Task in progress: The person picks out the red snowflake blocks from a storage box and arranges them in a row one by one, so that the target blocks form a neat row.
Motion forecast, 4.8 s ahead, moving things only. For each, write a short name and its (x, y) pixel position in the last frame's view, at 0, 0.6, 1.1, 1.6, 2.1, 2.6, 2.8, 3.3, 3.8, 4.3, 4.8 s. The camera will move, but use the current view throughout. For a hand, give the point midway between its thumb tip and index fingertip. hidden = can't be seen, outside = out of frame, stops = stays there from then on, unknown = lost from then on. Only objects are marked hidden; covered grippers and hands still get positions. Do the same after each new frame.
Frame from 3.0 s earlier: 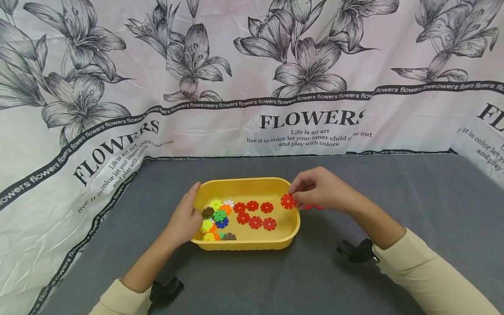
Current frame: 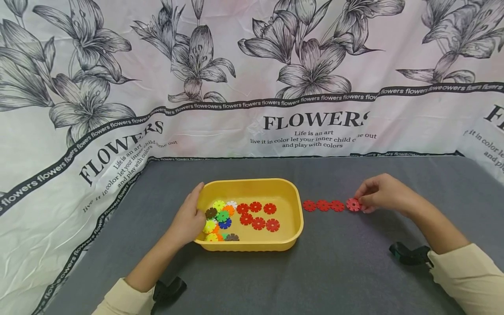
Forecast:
right hand: (359, 201) (358, 204) (356, 204) (354, 207) (354, 207) (353, 207) (352, 207) (347, 201) (318, 196) (282, 210) (274, 227)

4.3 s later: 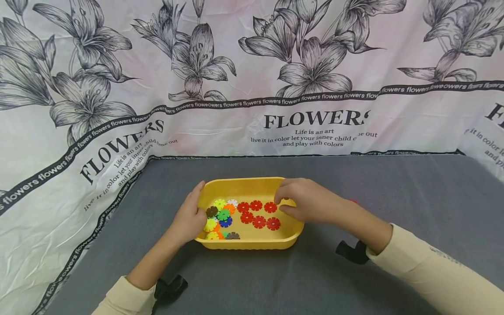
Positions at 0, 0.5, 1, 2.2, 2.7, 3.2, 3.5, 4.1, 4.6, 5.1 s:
red snowflake block: (273, 223) (272, 223) (272, 223) (267, 222) (270, 211) (281, 203) (285, 201) (296, 199) (311, 200) (325, 198)
right hand: (283, 209) (275, 226) (278, 225) (274, 214) (278, 208) (287, 199) (292, 198) (302, 196) (317, 194) (331, 193)

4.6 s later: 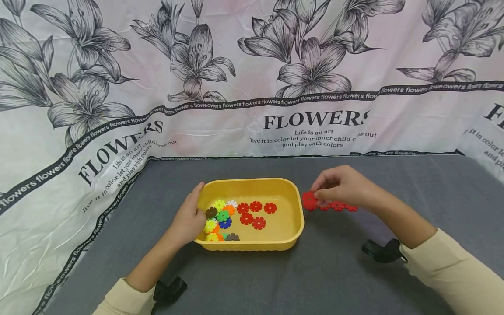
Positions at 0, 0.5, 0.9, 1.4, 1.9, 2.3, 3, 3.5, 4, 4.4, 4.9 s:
red snowflake block: (310, 200) (325, 199) (338, 196) (351, 197) (364, 202) (367, 205) stops
red snowflake block: (243, 208) (243, 208) (243, 208) (243, 208) (243, 208) (243, 208) (243, 208) (243, 208) (243, 208) (243, 208) (254, 216)
red snowflake block: (246, 219) (246, 219) (246, 219) (246, 219) (246, 219) (246, 219) (246, 219) (246, 219) (246, 219) (246, 219) (256, 226)
right hand: (317, 195) (331, 194) (343, 192) (356, 193) (370, 198) (372, 201) (370, 201) (363, 196) (311, 191) (262, 216) (260, 230)

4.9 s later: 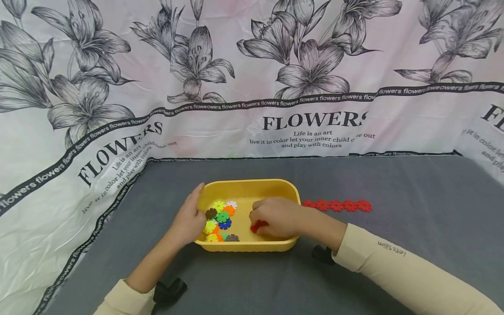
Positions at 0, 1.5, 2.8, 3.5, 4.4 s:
red snowflake block: (254, 216) (256, 221) (260, 212) (275, 208) (294, 205)
right hand: (260, 230) (259, 220) (267, 209) (282, 205) (301, 202)

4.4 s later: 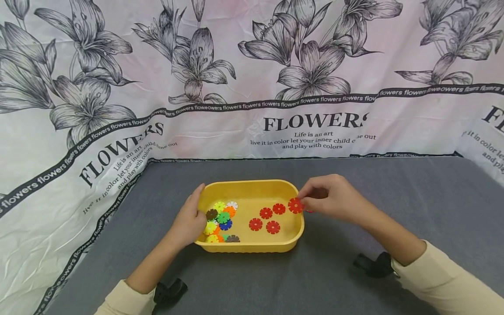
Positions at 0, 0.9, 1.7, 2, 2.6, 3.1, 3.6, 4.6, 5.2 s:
red snowflake block: (295, 206) (334, 200) (366, 199) (380, 201) (380, 207) stops
right hand: (302, 202) (343, 196) (373, 194) (385, 197) (386, 204) (386, 203) (349, 195) (270, 228) (274, 228)

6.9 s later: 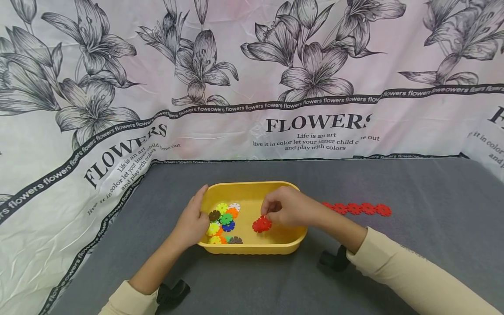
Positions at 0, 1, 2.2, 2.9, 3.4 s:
red snowflake block: (265, 223) (286, 208) (326, 205) (352, 200) (367, 198)
right hand: (272, 217) (291, 205) (332, 200) (359, 195) (374, 193)

